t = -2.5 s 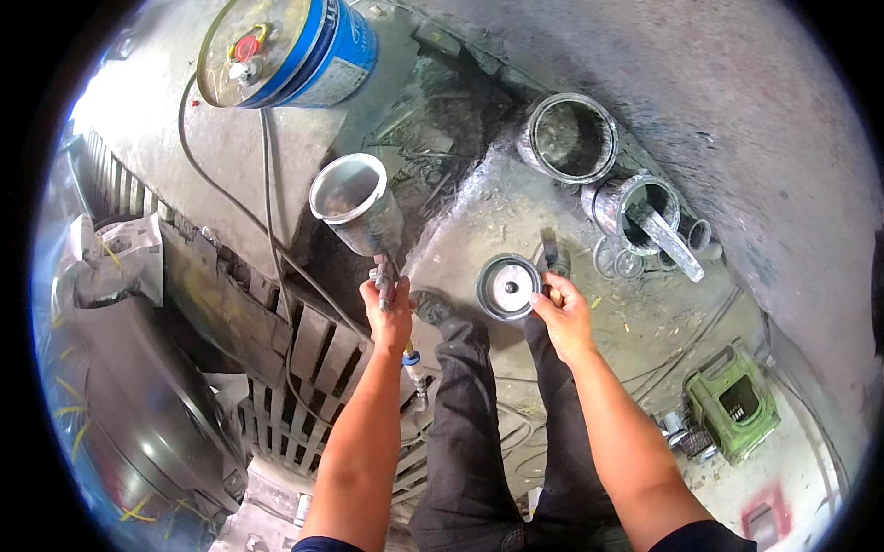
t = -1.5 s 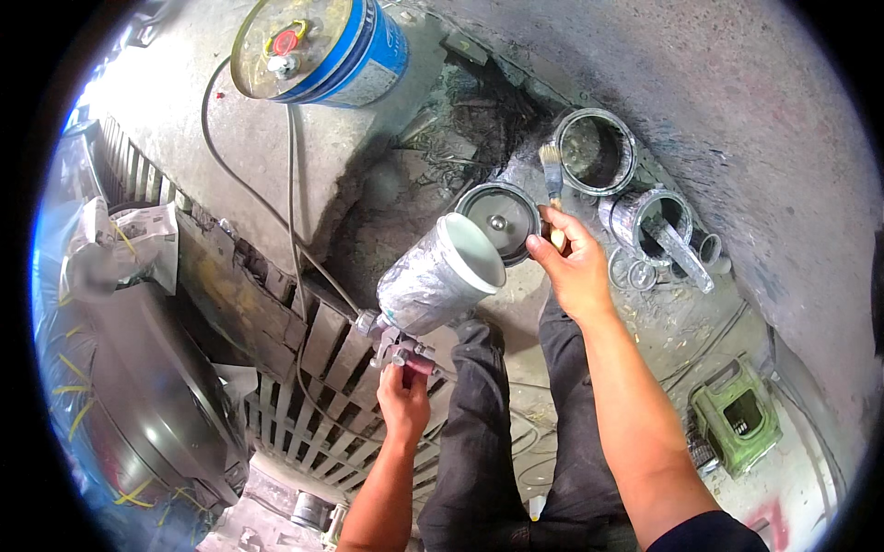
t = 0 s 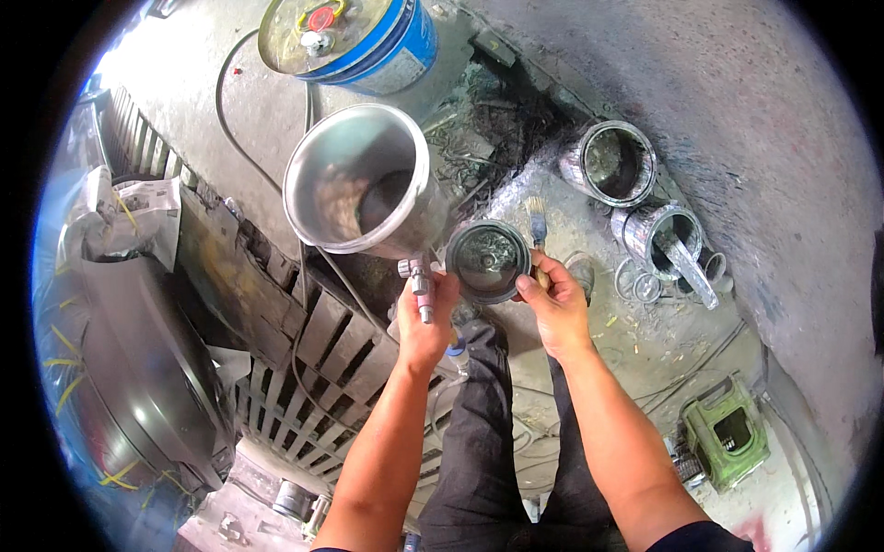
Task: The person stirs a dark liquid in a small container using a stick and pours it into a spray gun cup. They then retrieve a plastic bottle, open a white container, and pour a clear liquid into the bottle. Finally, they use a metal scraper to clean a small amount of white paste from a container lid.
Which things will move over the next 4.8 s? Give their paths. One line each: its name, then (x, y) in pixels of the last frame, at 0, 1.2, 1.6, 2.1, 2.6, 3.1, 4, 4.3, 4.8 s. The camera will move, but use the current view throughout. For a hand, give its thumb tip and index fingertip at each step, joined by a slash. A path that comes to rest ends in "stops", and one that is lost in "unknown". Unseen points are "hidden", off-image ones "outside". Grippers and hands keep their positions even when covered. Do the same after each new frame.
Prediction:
spray gun with paint cup: (387, 211) (407, 185) (407, 181) (418, 177) stops
round dark cup lid: (488, 261) (501, 251) (504, 254) (507, 256) stops
wooden-handled paintbrush: (539, 237) (525, 290) (546, 289) (543, 265) (558, 281) (553, 269) (551, 267) (566, 266) (548, 276)
left hand: (453, 282)/(448, 288) (468, 262)/(463, 267) (468, 261)/(464, 267) (475, 262)/(468, 268) stops
right hand: (519, 279)/(525, 252) (523, 298)/(535, 291) (544, 300)/(555, 294) (531, 269)/(549, 267) (561, 279)/(570, 279) (557, 268)/(569, 269) (560, 265)/(572, 268) (565, 261)/(577, 264) (545, 273)/(559, 275)

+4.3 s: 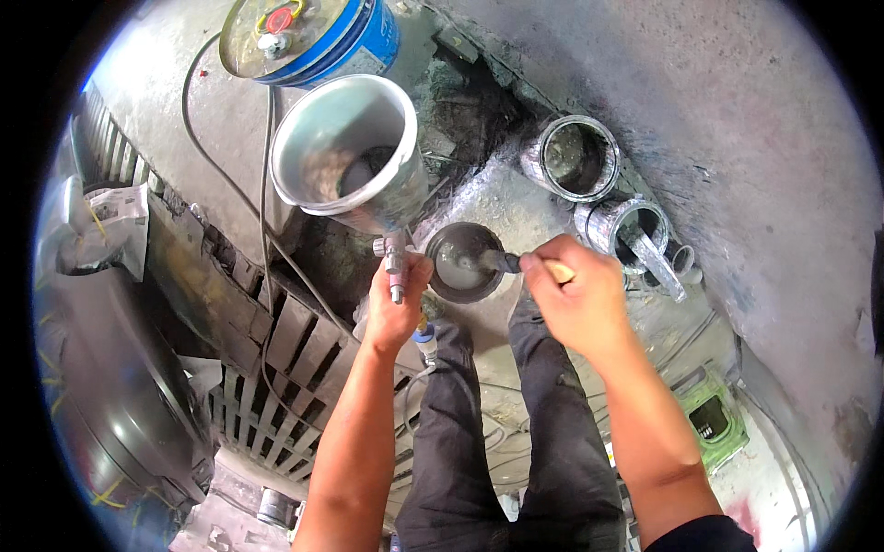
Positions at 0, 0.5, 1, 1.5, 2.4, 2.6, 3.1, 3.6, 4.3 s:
spray gun with paint cup: (370, 185) (376, 182) (373, 182) (378, 178) (376, 184) (388, 182) (385, 173) (369, 182) (371, 187)
wooden-handled paintbrush: (521, 265) (502, 276) (490, 292) (508, 292) (499, 306) (506, 278) (492, 287) (479, 327) (508, 296)
right hand: (519, 260)/(532, 263) (498, 273)/(514, 274) (487, 287)/(503, 288) (517, 313)/(517, 298) (503, 300)/(509, 302) (505, 284)/(516, 282) (486, 285)/(498, 283) (496, 348)/(501, 338) (509, 291)/(521, 295)

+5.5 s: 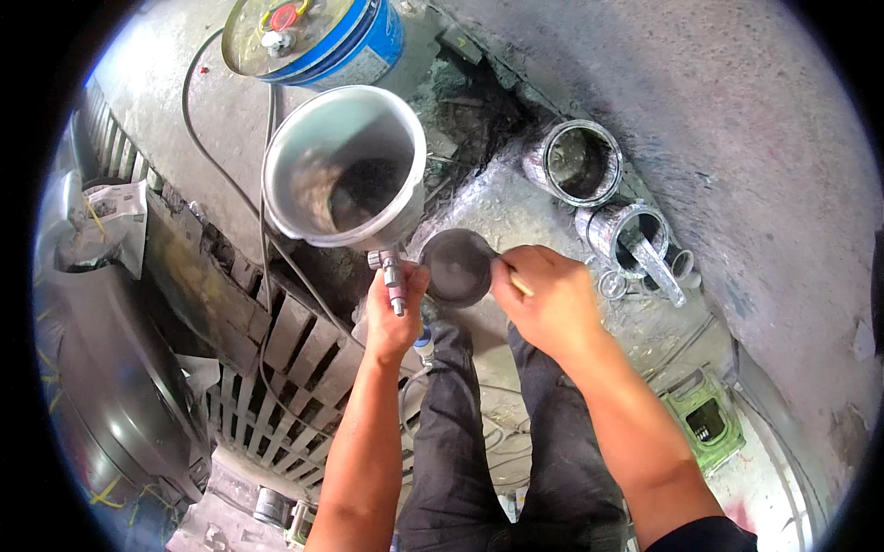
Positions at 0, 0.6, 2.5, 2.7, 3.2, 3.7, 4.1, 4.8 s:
spray gun with paint cup: (363, 197) (297, 204) (347, 228) (340, 219) (343, 237) (380, 285) (412, 295) (406, 292)
round dark cup lid: (457, 268) (420, 262) (601, 182) (603, 184) (621, 180) (578, 204) (514, 225) (489, 235)
wooden-handled paintbrush: (507, 270) (554, 118) (623, 160) (628, 169) (650, 170) (627, 236) (570, 235) (538, 226)
left hand: (422, 272)/(416, 276) (378, 269)/(380, 279) (397, 281)/(383, 269) (380, 275)/(369, 272) (377, 292)/(364, 288) (395, 329)/(390, 326) (399, 370)/(400, 352) (393, 381)/(385, 365)
right hand: (498, 268)/(511, 269) (618, 143)/(598, 137) (609, 201)/(614, 184) (608, 207)/(615, 189) (610, 205)/(619, 191) (603, 229)/(617, 217) (546, 247)/(558, 232) (516, 255)/(528, 240)

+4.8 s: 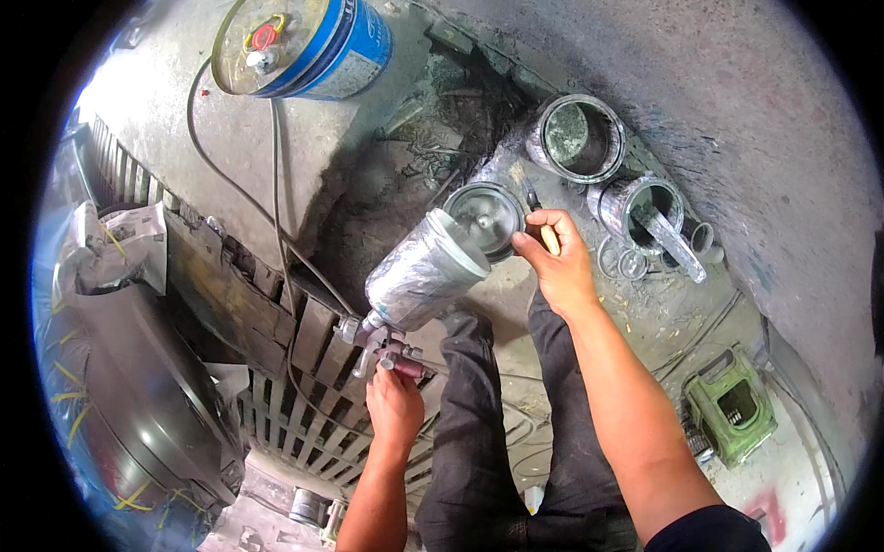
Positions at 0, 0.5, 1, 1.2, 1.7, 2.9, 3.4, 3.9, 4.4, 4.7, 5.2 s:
spray gun with paint cup: (413, 286) (363, 277) (347, 215) (330, 216) (345, 205) (354, 194) (356, 190) (364, 195) (354, 202) (346, 205) (303, 232)
round dark cup lid: (485, 221) (474, 233) (451, 252) (435, 245) (444, 250) (460, 263) (465, 265) (461, 267) (459, 257) (455, 246) (429, 254)
wooden-handled paintbrush: (535, 207) (525, 220) (506, 244) (541, 210) (486, 280) (496, 261) (462, 315) (504, 258) (499, 261) (482, 292) (491, 105)
left hand: (405, 374)/(396, 359) (423, 322)/(420, 330) (420, 282)/(417, 285) (408, 277)/(408, 285) (420, 276)/(415, 279) (421, 268)/(419, 273) (424, 269)/(421, 269) (426, 271)/(422, 274) (426, 267)/(422, 273) (421, 264)/(416, 269) (392, 271)/(389, 272)
right hand: (514, 238)/(526, 222) (510, 248)/(521, 231) (495, 263)/(502, 248) (571, 236)/(558, 226) (503, 280)/(502, 276) (493, 284)/(489, 267) (483, 334)/(477, 323) (505, 279)/(507, 268) (505, 278)/(503, 265) (490, 296)/(493, 283) (543, 125)/(533, 123)

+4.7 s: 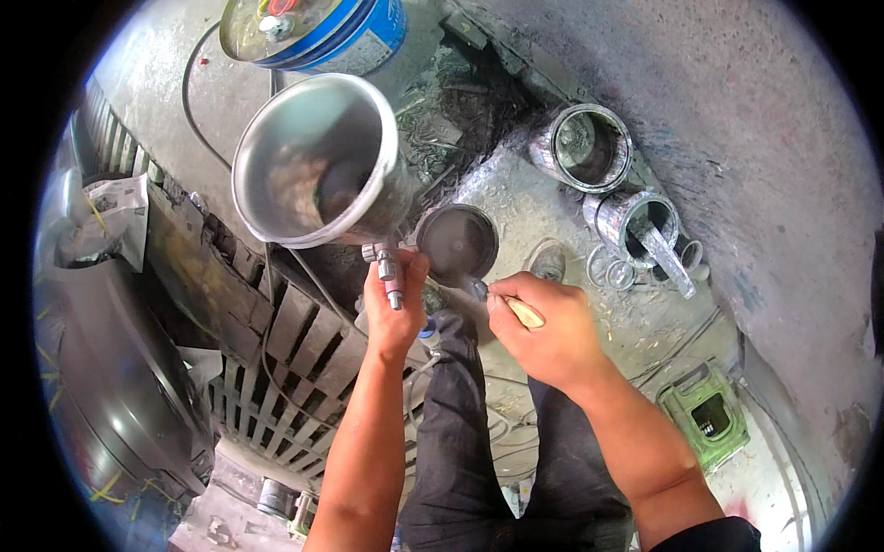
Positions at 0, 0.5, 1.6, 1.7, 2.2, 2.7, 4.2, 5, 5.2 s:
spray gun with paint cup: (347, 192) (297, 216) (484, 286) (475, 286) (359, 256) (328, 211) (398, 305) (404, 304) (397, 290)
round dark cup lid: (457, 244) (429, 250) (637, 189) (619, 158) (631, 157) (625, 193) (603, 240) (594, 236) (591, 234)
wooden-handled paintbrush: (490, 295) (516, 104) (670, 208) (649, 147) (661, 146) (658, 187) (647, 236) (637, 235) (634, 234)
left hand: (421, 260)/(414, 265) (389, 265)/(385, 266) (456, 336)/(462, 318) (448, 334)/(453, 315) (401, 305)/(382, 288) (369, 265)/(360, 260) (408, 334)/(404, 319) (404, 313)/(391, 290) (394, 310)/(375, 285)
right hand: (500, 299)/(502, 287) (568, 133)/(556, 128) (645, 202)/(658, 189) (625, 184)/(636, 166) (622, 183)/(630, 168) (624, 218)/(635, 204) (610, 257)/(626, 248) (603, 255)/(618, 245) (600, 255)/(616, 244)

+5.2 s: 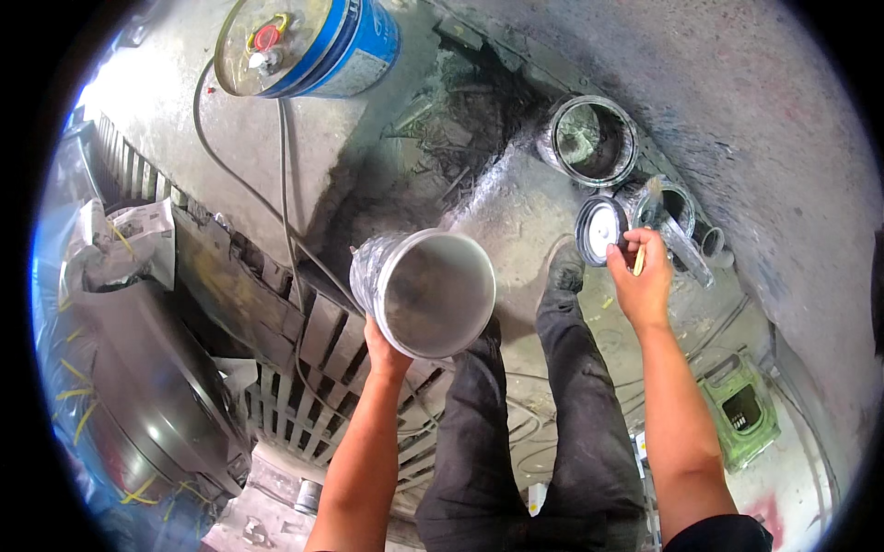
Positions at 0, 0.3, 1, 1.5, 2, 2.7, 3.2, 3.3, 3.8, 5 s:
spray gun with paint cup: (414, 295) (411, 272) (358, 266) (352, 276) (402, 343) (366, 305) (379, 282) (379, 297) (442, 315) (459, 324)
round dark cup lid: (601, 230) (596, 235) (606, 240) (612, 173) (619, 228) (533, 198) (531, 152) (499, 119) (341, 7) (322, 9)
wooden-handled paintbrush: (645, 228) (641, 229) (650, 237) (675, 207) (663, 236) (597, 211) (588, 144) (553, 98) outside outside
left hand: (412, 315)/(393, 291) (398, 312)/(369, 280) (365, 327)/(330, 301) (362, 339)/(341, 318) (398, 378)/(396, 363) (376, 358)/(362, 337) (390, 339)/(377, 328) (393, 341)/(375, 331) (430, 353)/(418, 343) (457, 372)/(449, 371)
right hand: (610, 251)/(627, 240) (608, 255)/(624, 242) (618, 258)/(634, 248) (634, 194)/(647, 184) (635, 232)/(650, 223) (561, 205)/(581, 187) (545, 155)/(562, 138) (522, 119)/(539, 101) outside (584, 294)/(572, 284)

